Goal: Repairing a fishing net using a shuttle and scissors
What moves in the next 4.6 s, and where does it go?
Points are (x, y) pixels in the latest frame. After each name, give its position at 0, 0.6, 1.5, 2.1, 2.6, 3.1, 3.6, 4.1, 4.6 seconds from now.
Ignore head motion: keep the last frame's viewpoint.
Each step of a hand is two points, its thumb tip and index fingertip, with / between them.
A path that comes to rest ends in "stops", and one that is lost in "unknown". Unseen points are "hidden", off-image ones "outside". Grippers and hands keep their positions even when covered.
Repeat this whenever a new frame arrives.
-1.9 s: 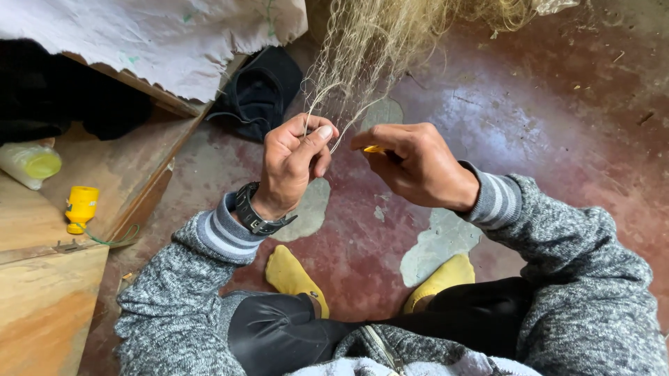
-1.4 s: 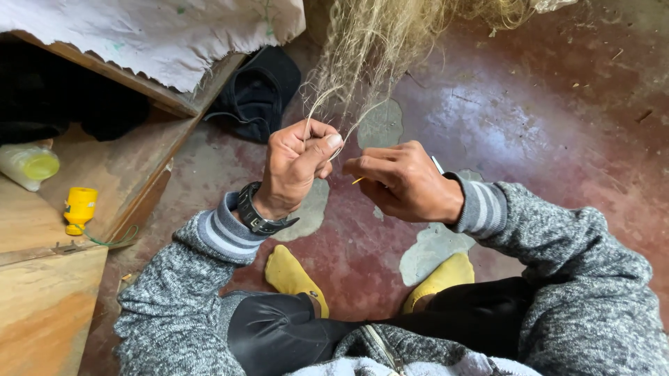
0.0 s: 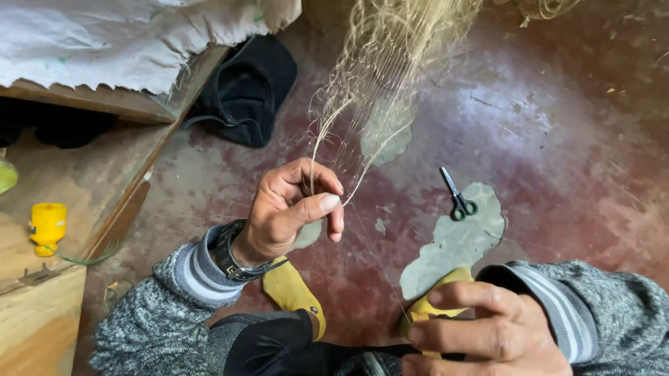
pale nylon fishing net: (389, 61) (388, 61) (408, 91) (387, 101) (387, 99) (387, 98) (393, 100) (399, 95) (382, 100)
dark-handled scissors: (456, 196) (452, 185) (459, 252) (426, 255) (421, 264) (419, 272) (442, 274) (460, 180) (451, 283)
left hand: (333, 199)/(337, 194) (324, 195)/(334, 191) (357, 233)/(364, 232) (349, 241)/(357, 234) (349, 240)/(352, 234) (350, 241)/(354, 236) (351, 242)/(356, 239) (336, 227)/(350, 229) (311, 226)/(322, 232)
right hand: outside/(416, 364) (449, 210)/(453, 196) (476, 266)/(471, 227) (461, 266)/(435, 222) (461, 262)/(432, 226) (457, 260)/(429, 227) (469, 261)/(448, 226) (459, 198)/(464, 171) (458, 274)/(447, 242)

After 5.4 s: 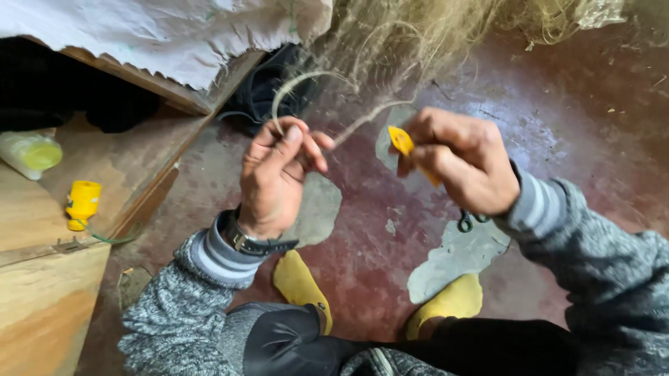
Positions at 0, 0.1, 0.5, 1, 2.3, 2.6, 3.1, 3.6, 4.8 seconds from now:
pale nylon fishing net: (387, 44) (388, 41) (383, 41) (389, 40) (394, 56) (394, 54) (406, 50) stops
yellow netting shuttle: (409, 149) (391, 139) (341, 154) (404, 120) (349, 149) (358, 146) (373, 152) (412, 126) (387, 172)
left hand: (297, 135)/(303, 132) (277, 116)/(283, 113) (278, 111)/(289, 100) (296, 123)/(314, 114) (316, 140)/(328, 142) (311, 132)/(322, 133) (316, 136)/(327, 137) (335, 153)/(342, 145) (352, 168)/(355, 151)
right hand: (415, 146)/(416, 167) (401, 146)/(397, 158) (350, 159)/(344, 162) (403, 119)/(391, 134) (357, 158)/(349, 133) (368, 159)/(355, 127) (378, 156)/(372, 151) (423, 131)/(417, 120) (391, 175)/(383, 173)

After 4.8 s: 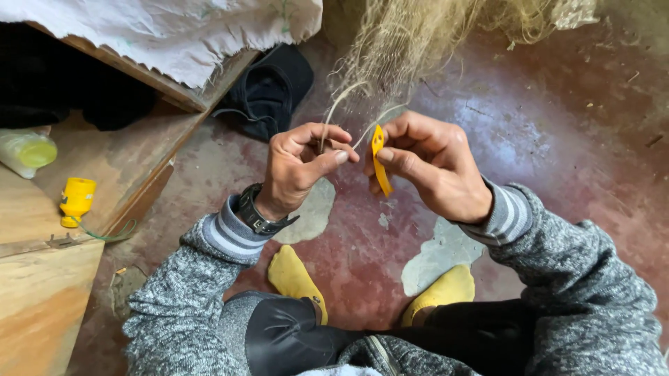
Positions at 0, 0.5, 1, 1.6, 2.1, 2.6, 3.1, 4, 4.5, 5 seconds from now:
pale nylon fishing net: (395, 47) (415, 36) (407, 40) (404, 40) (399, 45) (397, 46) (396, 54) (393, 61) (397, 63) (399, 61)
yellow netting shuttle: (379, 160) (388, 118) (368, 150) (361, 156) (419, 131) (388, 194) (390, 160) (385, 147) (382, 140) (378, 136)
left hand: (347, 154)/(349, 139) (354, 151)/(359, 153) (347, 140)/(348, 146) (354, 147)/(357, 147) (341, 140)/(352, 144) (335, 138)/(345, 143) (341, 146)/(349, 149) (331, 138)/(340, 144) (332, 142)/(341, 147) (339, 149)/(347, 154)
right hand: (383, 153)/(376, 153) (394, 111)/(384, 107) (393, 136)/(371, 137) (360, 158)/(352, 143) (436, 130)/(436, 120) (386, 189)/(378, 198) (380, 169)/(376, 161) (380, 148)/(377, 149) (384, 136)/(376, 138) (379, 130)/(372, 132)

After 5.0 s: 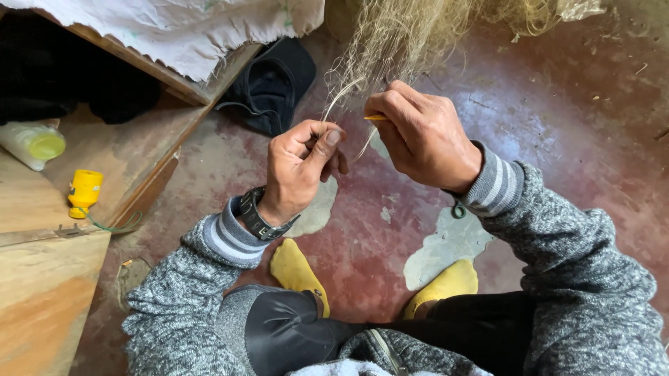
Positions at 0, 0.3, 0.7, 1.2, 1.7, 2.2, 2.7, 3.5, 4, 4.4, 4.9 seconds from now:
pale nylon fishing net: (397, 42) (398, 41) (404, 43) (406, 43) (403, 45) (399, 48) (398, 48) (407, 59) (394, 40) (414, 44) (401, 43)
yellow netting shuttle: (376, 118) (379, 120) (380, 126) (378, 130) (379, 135) (372, 148) (344, 219) (319, 218) (304, 218) (298, 217) (371, 151)
left hand: (338, 132)/(347, 138) (339, 135)/(347, 138) (352, 151)/(353, 138) (355, 141)/(352, 139) (344, 133)/(349, 131) (345, 129)/(345, 138) (337, 134)/(344, 144) (358, 143)/(353, 140) (321, 117)/(330, 118) (356, 148)/(349, 129) (347, 136)/(339, 131)
right hand: (377, 112)/(370, 114) (377, 115)/(370, 119) (381, 120)/(371, 123) (387, 121)/(374, 125) (385, 129)/(376, 132) (382, 141)/(367, 141) (362, 236)/(350, 223) (314, 229)/(296, 214) (320, 222)/(304, 208) (308, 218)/(298, 210) (376, 149)/(367, 147)

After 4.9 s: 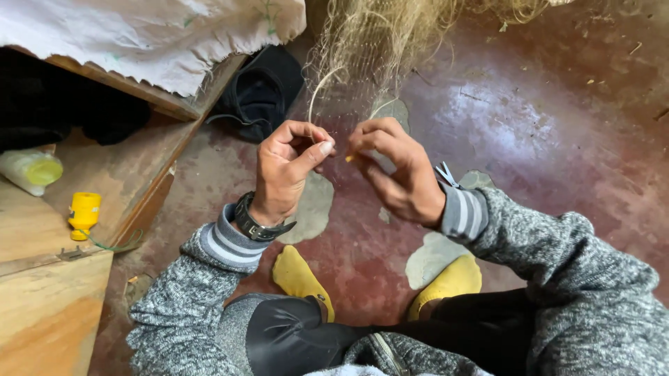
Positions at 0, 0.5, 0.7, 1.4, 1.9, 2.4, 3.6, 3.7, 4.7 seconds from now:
pale nylon fishing net: (374, 47) (381, 44) (380, 45) (385, 44) (386, 41) (372, 44) (367, 41) (368, 41) (364, 30)
yellow netting shuttle: (351, 158) (361, 135) (361, 135) (361, 142) (360, 167) (405, 125) (392, 129) (392, 128) (340, 109)
left hand: (329, 144)/(320, 139) (330, 141)/(324, 137) (330, 138)/(323, 134) (332, 140)/(326, 135) (336, 141)/(330, 136) (325, 136)/(321, 132) (308, 132)/(307, 128) (309, 131)/(307, 127) (303, 132)/(309, 135)
right hand: (357, 156)/(347, 154) (351, 134)/(347, 127) (352, 134)/(348, 127) (350, 144)/(351, 134) (364, 180)/(359, 178) (384, 129)/(365, 129) (366, 115)/(354, 120) (365, 116)/(353, 117) (352, 103)/(343, 104)

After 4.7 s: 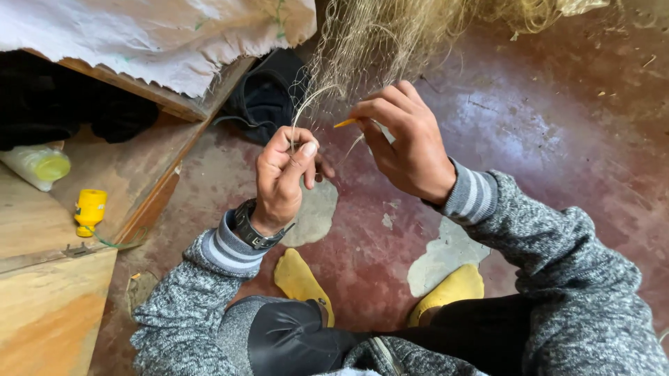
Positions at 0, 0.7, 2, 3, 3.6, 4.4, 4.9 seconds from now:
pale nylon fishing net: (374, 44) (376, 50) (385, 53) (388, 58) stops
yellow netting shuttle: (348, 122) (331, 150) (360, 157) (353, 150) (395, 158) (377, 160) (375, 165)
left hand: (310, 143)/(316, 146) (317, 146)/(322, 144) (334, 150)/(334, 149) (331, 151)/(332, 153) (335, 149)/(338, 159) (335, 157)/(338, 152) (332, 153)/(338, 151)
right hand: (360, 117)/(351, 118) (328, 149)/(322, 141) (367, 162)/(351, 145) (361, 154)/(354, 147) (399, 156)/(391, 154) (349, 165)/(341, 160) (365, 168)/(356, 167)

